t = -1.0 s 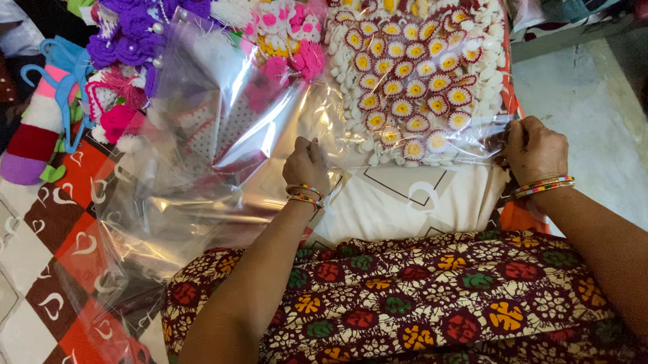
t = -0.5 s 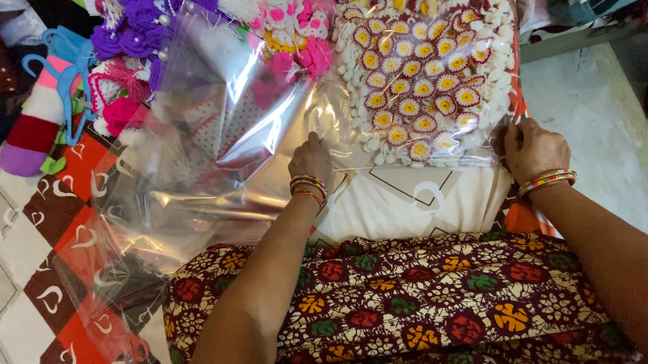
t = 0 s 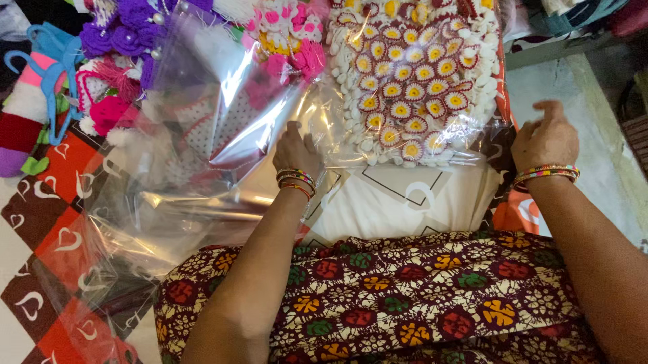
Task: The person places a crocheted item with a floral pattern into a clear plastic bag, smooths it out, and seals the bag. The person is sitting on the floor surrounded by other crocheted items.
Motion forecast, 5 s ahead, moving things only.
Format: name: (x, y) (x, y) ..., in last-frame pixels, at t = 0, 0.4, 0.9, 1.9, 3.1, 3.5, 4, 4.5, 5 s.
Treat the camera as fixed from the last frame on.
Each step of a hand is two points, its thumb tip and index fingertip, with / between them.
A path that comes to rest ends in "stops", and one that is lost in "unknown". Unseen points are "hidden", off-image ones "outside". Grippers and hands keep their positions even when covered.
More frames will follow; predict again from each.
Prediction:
left hand: (312, 136)/(302, 127) (394, 159)/(399, 126) (341, 125)/(314, 100) (388, 63)/(377, 26) (374, 42)/(360, 6) (375, 40)/(362, 6) (385, 32)/(364, 2) (394, 52)/(372, 21) (389, 47)/(372, 21)
right hand: (529, 124)/(532, 115) (401, 164)/(405, 127) (455, 121)/(487, 88) (406, 55)/(423, 14) (388, 37)/outside (390, 37)/outside (394, 41)/(415, 2) (395, 57)/(416, 9) (393, 54)/(416, 9)

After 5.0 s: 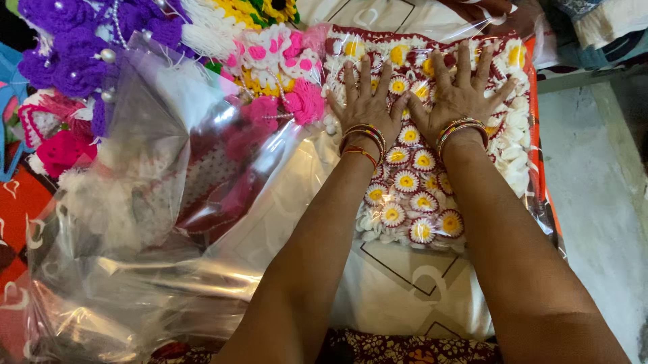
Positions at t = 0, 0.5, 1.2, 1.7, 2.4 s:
clear plastic bag containing floral crocheted piece: (430, 138) (435, 139) (435, 156) (431, 140) (433, 143)
left hand: (407, 96)/(388, 63) (405, 146)/(379, 107) (404, 169)/(381, 125) (405, 198)/(391, 145) (408, 198)/(392, 151)
right hand: (409, 101)/(439, 53) (415, 150)/(447, 104) (419, 179)/(450, 137) (416, 201)/(443, 154) (417, 203)/(439, 159)

